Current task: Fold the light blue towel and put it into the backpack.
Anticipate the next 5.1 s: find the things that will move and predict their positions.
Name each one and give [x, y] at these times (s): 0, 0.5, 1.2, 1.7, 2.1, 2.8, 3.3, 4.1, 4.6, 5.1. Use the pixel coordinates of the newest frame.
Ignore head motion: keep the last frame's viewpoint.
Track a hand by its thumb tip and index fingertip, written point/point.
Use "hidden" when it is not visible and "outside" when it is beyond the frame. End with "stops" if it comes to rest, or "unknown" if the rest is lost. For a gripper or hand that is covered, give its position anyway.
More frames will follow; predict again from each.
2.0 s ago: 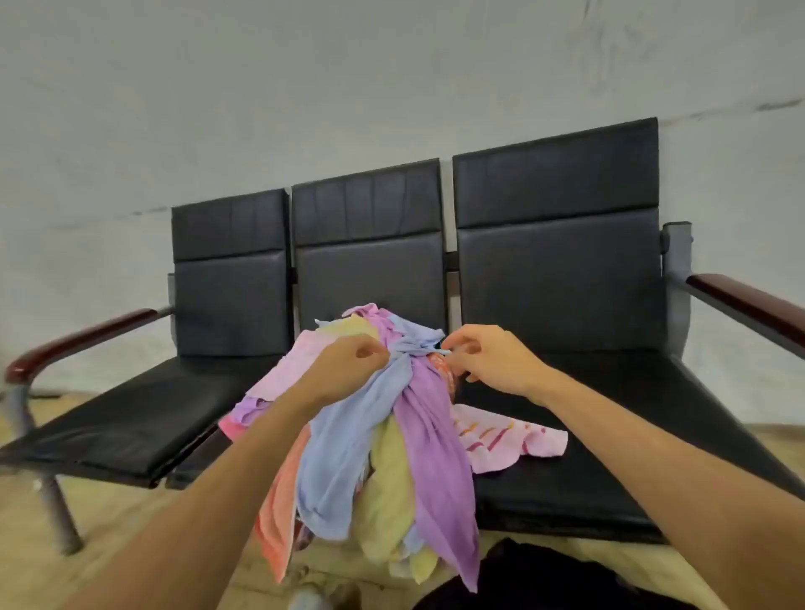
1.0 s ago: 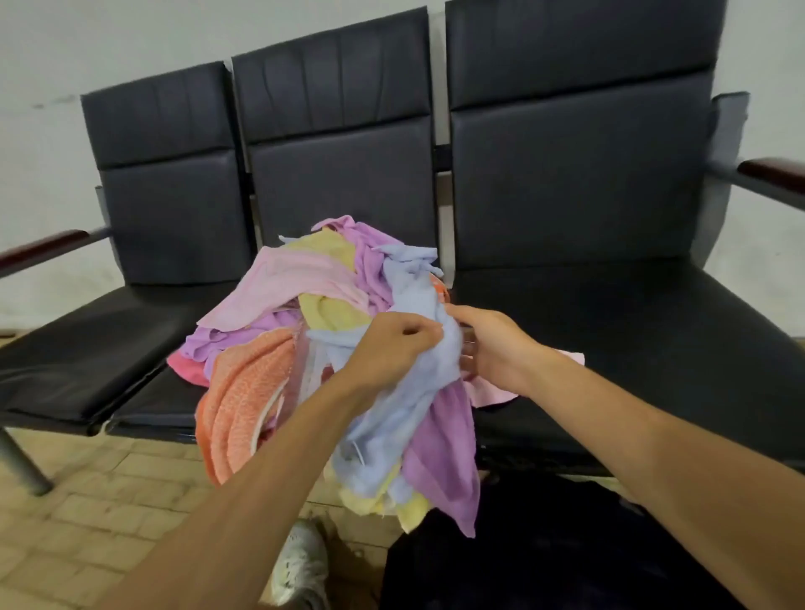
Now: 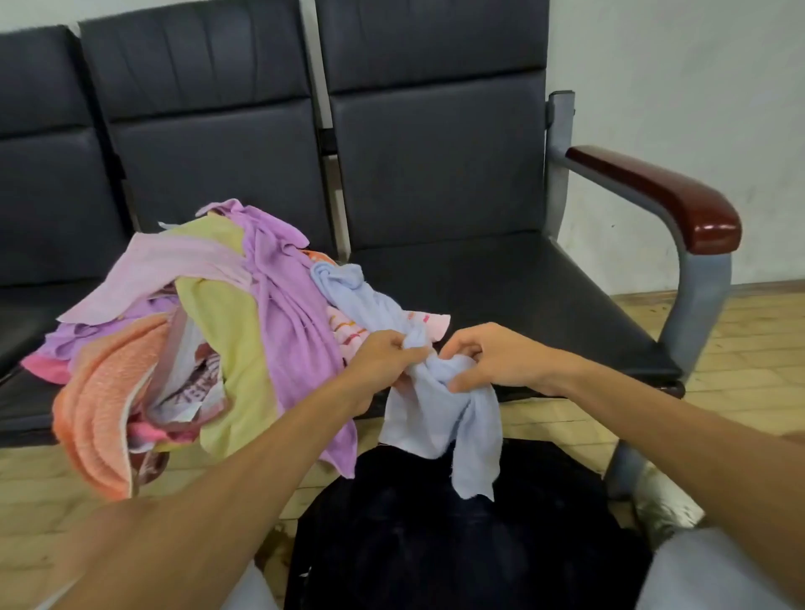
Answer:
light blue towel: [425, 377] [437, 424] [437, 441] [431, 387] [445, 403] [448, 389] [438, 380] [449, 428] [463, 423] [440, 419]
left hand: [429, 344]/[413, 347] [377, 366]/[370, 368] [355, 359]/[365, 355] [354, 356]/[337, 357] [371, 372]/[373, 380] [304, 290]/[320, 292] [285, 289]/[289, 292] [290, 321]/[319, 336] [312, 343]/[307, 362] [285, 329]/[292, 340]
right hand: [445, 386]/[438, 366] [462, 363]/[456, 374] [473, 395]/[476, 402] [502, 316]/[491, 314] [514, 334]/[516, 333] [569, 250]/[550, 255] [600, 250]/[587, 244] [577, 306]/[568, 293] [589, 287]/[590, 291] [583, 288]/[581, 294]

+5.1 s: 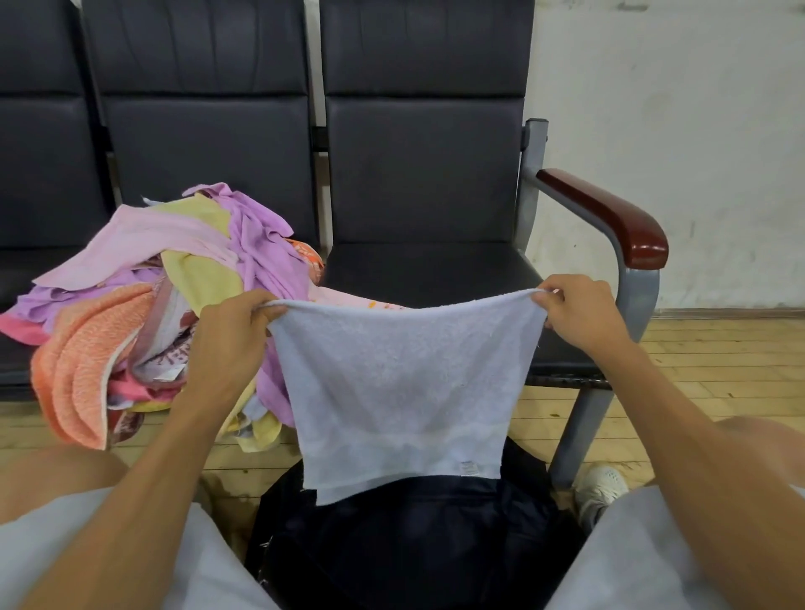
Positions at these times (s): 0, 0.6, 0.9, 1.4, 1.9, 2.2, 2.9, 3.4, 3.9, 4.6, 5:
light blue towel: [406, 390] [402, 384] [409, 379] [410, 384] [426, 341] [436, 322] [441, 352] [431, 328] stops
left hand: [274, 299]/[279, 310] [278, 295]/[284, 300] [274, 300]/[278, 288] [273, 290]/[268, 284] [299, 223]/[301, 228] [328, 207]/[329, 210] [358, 352]/[375, 336] [356, 321]/[371, 319] [339, 303]/[360, 300] [341, 336]/[321, 343] [344, 334]/[344, 323]
right hand: [537, 287]/[535, 293] [541, 266]/[535, 269] [542, 270]/[545, 257] [544, 268]/[543, 266] [549, 227]/[548, 226] [542, 207]/[530, 209] [522, 342]/[506, 338] [506, 309]/[497, 305] [537, 302]/[525, 307] [523, 327]/[545, 339] [510, 323]/[520, 334]

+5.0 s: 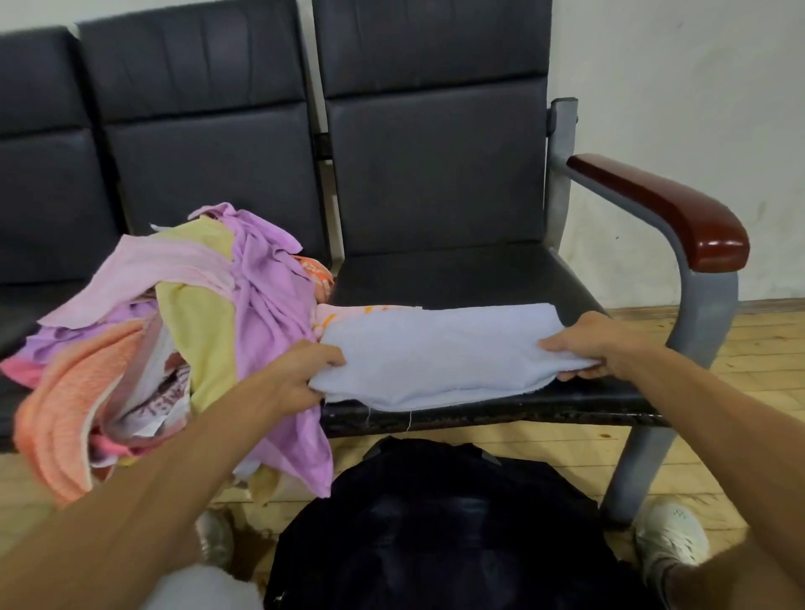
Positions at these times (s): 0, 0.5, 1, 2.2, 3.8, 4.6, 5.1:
light blue towel: [443, 355] [471, 365] [496, 382] [422, 380] [478, 515] [490, 531] [487, 529]
left hand: [344, 369]/[347, 354] [409, 282]/[410, 282] [548, 333]/[539, 360] [364, 364]/[365, 334] [441, 504]/[444, 506] [457, 524]/[454, 519] [437, 518]/[444, 512]
right hand: [543, 346]/[556, 359] [549, 354]/[551, 359] [555, 346]/[550, 366] [465, 340]/[454, 318] [514, 501]/[523, 524] [525, 540]/[530, 550] [530, 536]/[540, 543]

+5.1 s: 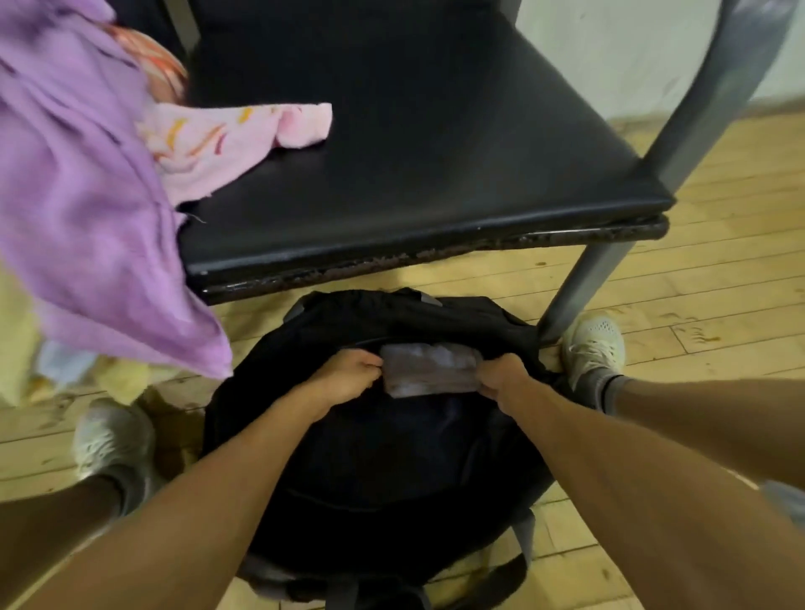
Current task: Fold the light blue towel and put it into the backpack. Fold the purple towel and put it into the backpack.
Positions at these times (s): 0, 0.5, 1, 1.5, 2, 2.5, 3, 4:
light blue towel: [431, 370] [435, 386] stops
purple towel: [88, 201] [88, 201] [88, 201] [68, 140] [217, 174] [275, 268] [248, 233] [312, 287]
left hand: [379, 369]/[386, 361] [293, 307]/[322, 303] outside outside [168, 190]/[177, 146] [207, 248]/[184, 224] [216, 255]/[241, 259] [130, 222]/[162, 217]
right hand: [473, 368]/[481, 371] [414, 322]/[410, 332] [83, 177]/[98, 149] [135, 138]/[120, 157] [316, 186]/[331, 191] [328, 285]/[327, 303] [294, 224]/[316, 223] [359, 245]/[368, 250]

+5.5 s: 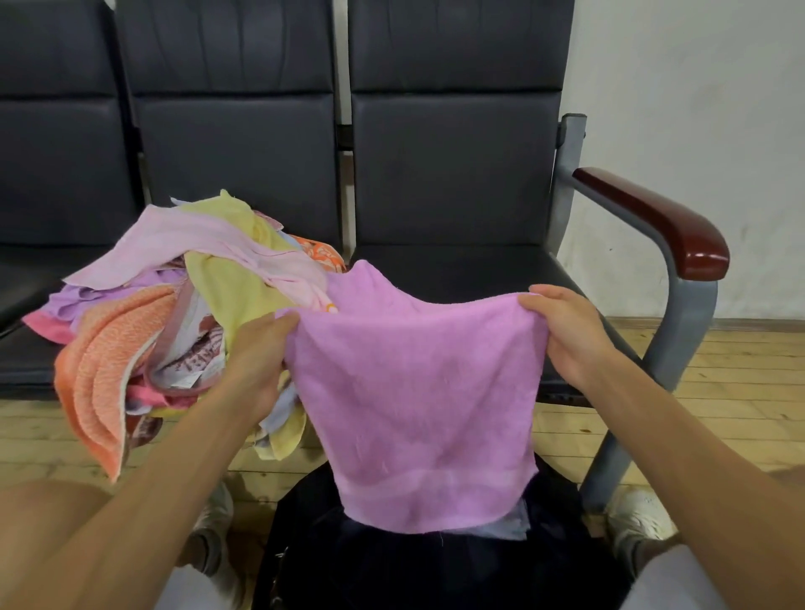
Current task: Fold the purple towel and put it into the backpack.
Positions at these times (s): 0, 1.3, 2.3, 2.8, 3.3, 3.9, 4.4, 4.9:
purple towel: [421, 402] [409, 382] [420, 407] [425, 444] [428, 414] [418, 396] stops
left hand: [298, 319]/[314, 313] [319, 306]/[333, 318] [362, 335]/[367, 348] [401, 395]/[410, 409] [318, 313]/[336, 316] [268, 281]/[280, 300] [278, 281]/[288, 293] [286, 297]/[287, 281]
right hand: [519, 297]/[523, 291] [494, 315]/[482, 324] [470, 348]/[461, 362] [457, 388]/[455, 402] [537, 286]/[522, 290] [567, 274]/[569, 280] [574, 285]/[569, 292] [565, 290]/[566, 280]

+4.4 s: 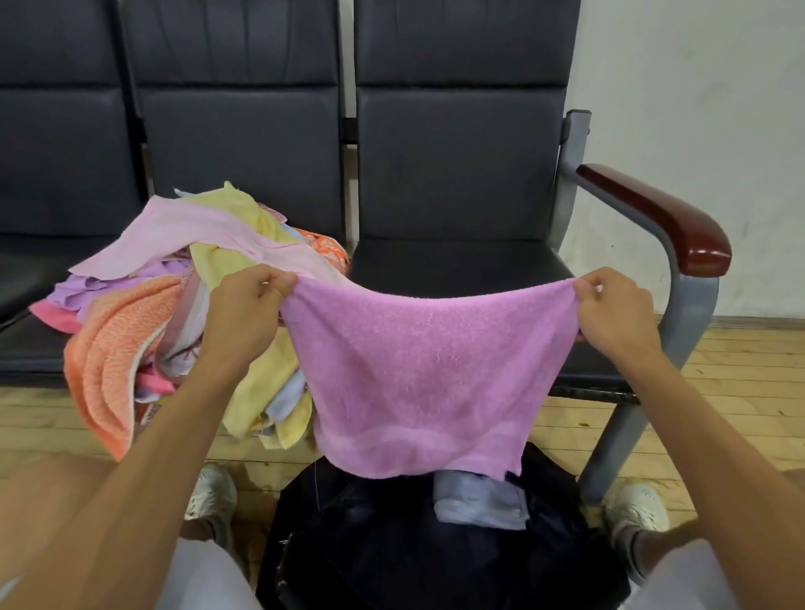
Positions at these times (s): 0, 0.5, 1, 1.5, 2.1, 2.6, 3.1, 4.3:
purple towel: [421, 380] [424, 384] [430, 369] [457, 332] [462, 348] stops
left hand: [287, 272]/[296, 284] [295, 287]/[295, 272] [287, 268]/[283, 269] [343, 228]/[343, 232] [371, 285]/[373, 286] [371, 350]/[395, 332] [356, 309]/[386, 303] [364, 330]/[347, 308]
right hand: [579, 279]/[573, 286] [569, 284]/[570, 274] [589, 271]/[587, 269] [593, 228]/[580, 220] [570, 276]/[557, 280] [550, 333]/[533, 333] [572, 305]/[559, 305] [545, 340]/[558, 342]

